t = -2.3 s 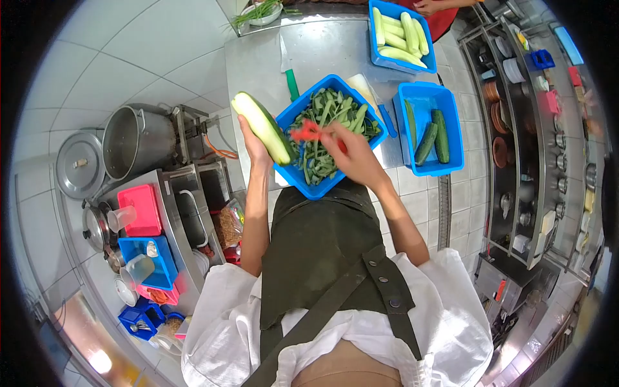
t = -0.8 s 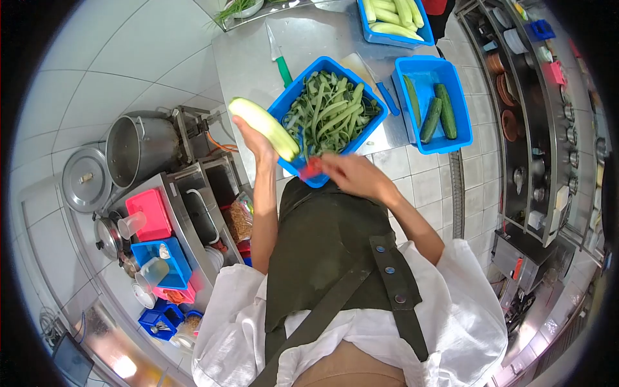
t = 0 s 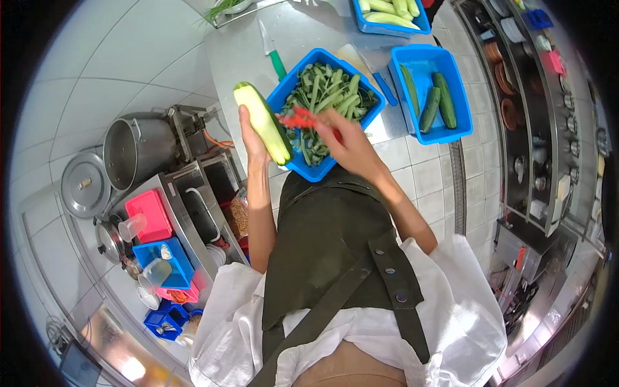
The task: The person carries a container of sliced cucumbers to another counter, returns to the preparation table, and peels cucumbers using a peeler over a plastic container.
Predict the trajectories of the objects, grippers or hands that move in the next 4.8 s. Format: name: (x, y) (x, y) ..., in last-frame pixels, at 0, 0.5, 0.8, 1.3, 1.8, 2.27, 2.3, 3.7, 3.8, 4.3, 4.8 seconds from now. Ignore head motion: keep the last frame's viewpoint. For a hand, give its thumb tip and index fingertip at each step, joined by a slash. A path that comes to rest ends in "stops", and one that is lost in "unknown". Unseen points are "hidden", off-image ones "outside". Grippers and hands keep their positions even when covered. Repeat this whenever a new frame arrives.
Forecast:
red vegetable peeler: (306, 120) (317, 157) (285, 107) (285, 94) (295, 90) (296, 111) (290, 99) (302, 114) (304, 131) (314, 129) (325, 141)
large cucumber: (263, 123) (258, 119) (278, 125) (283, 125) (278, 122) (264, 121) (269, 122) (253, 113) (247, 108) (258, 111) (248, 103)
left hand: (237, 106)/(263, 104) (226, 115)/(250, 104) (248, 111)/(266, 98) (254, 110)/(272, 97) (246, 107)/(271, 98) (230, 114)/(255, 99) (234, 113)/(258, 98) (231, 92)/(232, 95) (221, 93)/(228, 92) (236, 97)/(253, 94) (229, 89)/(244, 84)
right hand: (317, 128)/(319, 127) (328, 159)/(327, 155) (297, 120)/(296, 116) (302, 109)/(303, 107) (310, 104)/(311, 104) (311, 117)/(311, 115) (304, 110)/(305, 110) (319, 125)/(316, 121) (320, 133)/(318, 129) (327, 141)/(324, 136) (331, 145)/(328, 139)

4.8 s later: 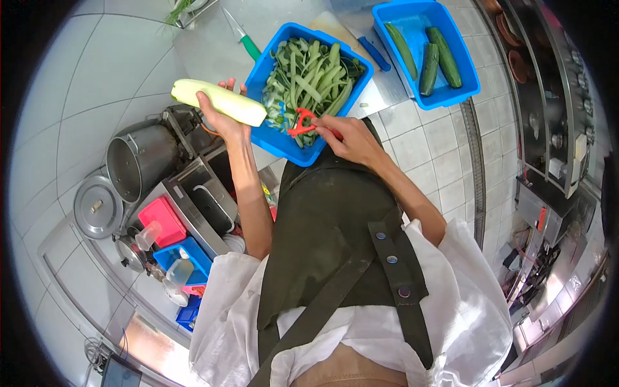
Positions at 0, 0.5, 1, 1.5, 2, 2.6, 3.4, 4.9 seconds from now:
red vegetable peeler: (308, 125) (294, 113) (306, 113) (312, 113) (330, 101) (334, 110) (297, 108) (320, 86)
large cucumber: (221, 102) (225, 99) (221, 104) (233, 106) (227, 107) (229, 107) (229, 98) (250, 132)
left hand: (196, 94)/(213, 82) (197, 93)/(214, 81) (184, 104)/(213, 86) (194, 109)/(220, 87) (200, 94)/(220, 88) (206, 94)/(220, 89) (196, 95)/(219, 78) (231, 110)/(256, 106)
right hand: (315, 128)/(312, 122) (308, 123)/(304, 116) (318, 128)/(315, 118) (324, 126)/(319, 113) (336, 119)/(334, 106) (342, 125)/(337, 112) (311, 122)/(305, 112) (328, 96)/(335, 91)

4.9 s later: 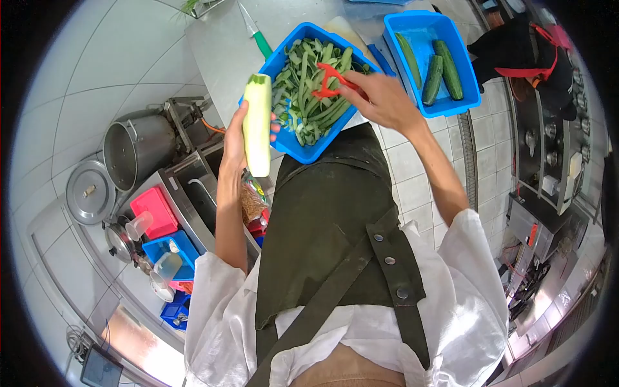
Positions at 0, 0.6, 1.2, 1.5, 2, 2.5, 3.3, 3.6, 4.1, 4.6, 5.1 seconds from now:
red vegetable peeler: (333, 84) (291, 103) (316, 77) (317, 80) (311, 76) (318, 72) (313, 81) (317, 77) (303, 100) (330, 90) (441, 59)
large cucumber: (257, 124) (274, 156) (277, 151) (271, 148) (262, 144) (272, 140) (274, 147) (268, 150) (273, 148) (260, 148) outside
left hand: (240, 100)/(265, 100) (263, 127)/(285, 136) (272, 119)/(296, 122) (259, 122)/(289, 124) (253, 122)/(284, 120) (270, 123)/(287, 123) (277, 127)/(288, 131) (266, 130)/(281, 131) (267, 125)/(285, 120) (252, 126)/(287, 125) outside
right hand: (340, 94)/(346, 91) (297, 92)/(319, 84) (312, 73)/(337, 69) (308, 82)/(331, 74) (311, 79)/(332, 73) (313, 73)/(334, 68) (313, 79)/(336, 76) (310, 80)/(336, 74) (309, 93)/(332, 89) (335, 84)/(359, 83) (420, 66)/(436, 71)

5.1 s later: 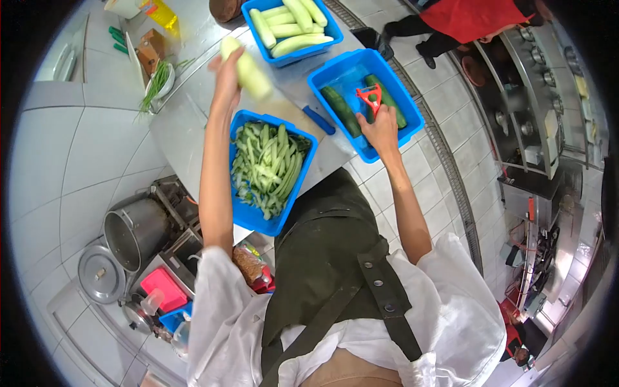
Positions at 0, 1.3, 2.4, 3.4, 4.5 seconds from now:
red vegetable peeler: (370, 99) (267, 215) (252, 199) (264, 221) (265, 217)
short cucumber: (373, 108) (223, 184) (222, 188) (215, 191) (212, 191)
left hand: (239, 47)/(235, 51) (207, 184)/(220, 172) (202, 190)/(213, 176) (193, 192)/(210, 179) (190, 194)/(203, 180)
right hand: (352, 115)/(370, 112) (275, 213)/(274, 205) (262, 204)/(262, 197) (271, 219)/(270, 213) (273, 217)/(273, 212)

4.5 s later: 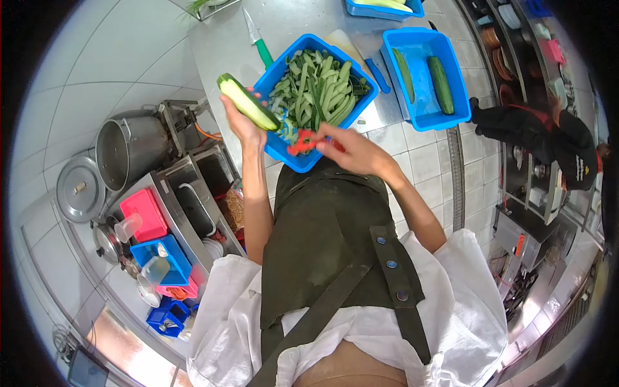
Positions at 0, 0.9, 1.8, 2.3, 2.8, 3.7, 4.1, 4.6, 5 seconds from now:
red vegetable peeler: (308, 143) (288, 127) (277, 86) (302, 105) (333, 125) (314, 130) (308, 115) (295, 103) (298, 109)
short cucumber: (249, 103) (248, 108) (272, 106) (261, 108) (263, 111) (245, 92) (252, 93) (247, 98) (249, 88)
left hand: (222, 98)/(242, 89) (221, 98)/(238, 89) (244, 91)/(265, 85) (229, 96)/(251, 84) (231, 99)/(257, 90) (209, 84)/(238, 73) (213, 85)/(242, 74) (206, 93)/(227, 78) (211, 80)/(236, 71)
right hand: (318, 146)/(317, 141) (298, 128)/(296, 122) (294, 98)/(292, 92) (316, 113)/(318, 107) (340, 127)/(339, 121) (324, 137)/(323, 131) (320, 131)/(316, 122) (317, 118)/(315, 111) (316, 124)/(314, 116)

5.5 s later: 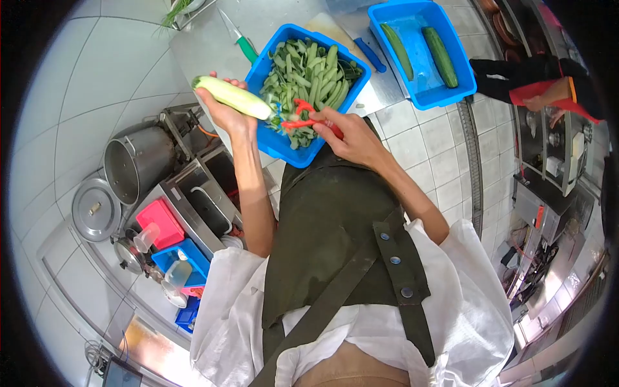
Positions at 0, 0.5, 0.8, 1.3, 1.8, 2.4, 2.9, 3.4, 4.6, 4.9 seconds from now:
red vegetable peeler: (305, 117) (282, 104) (303, 110) (288, 114) (305, 128) (328, 99) (292, 97) (288, 103) (300, 83) (306, 90)
short cucumber: (233, 97) (241, 95) (242, 100) (239, 95) (240, 104) (259, 147) (268, 164) (274, 153) (270, 152) (271, 148)
left hand: (194, 93)/(214, 73) (206, 90)/(226, 69) (201, 92)/(222, 80) (201, 87)/(226, 77) (199, 97)/(221, 77) (243, 123)/(264, 122) (267, 140)/(273, 142) (268, 129)/(286, 130) (278, 137)/(274, 133) (270, 134)/(275, 136)
right hand: (313, 124)/(311, 116) (305, 117)/(303, 109) (319, 123)/(315, 112) (309, 129)/(305, 119) (319, 134)/(315, 123) (339, 106)/(346, 101) (294, 91)/(315, 81) (291, 95)/(311, 83) (299, 86)/(317, 76) (299, 90)/(317, 79)

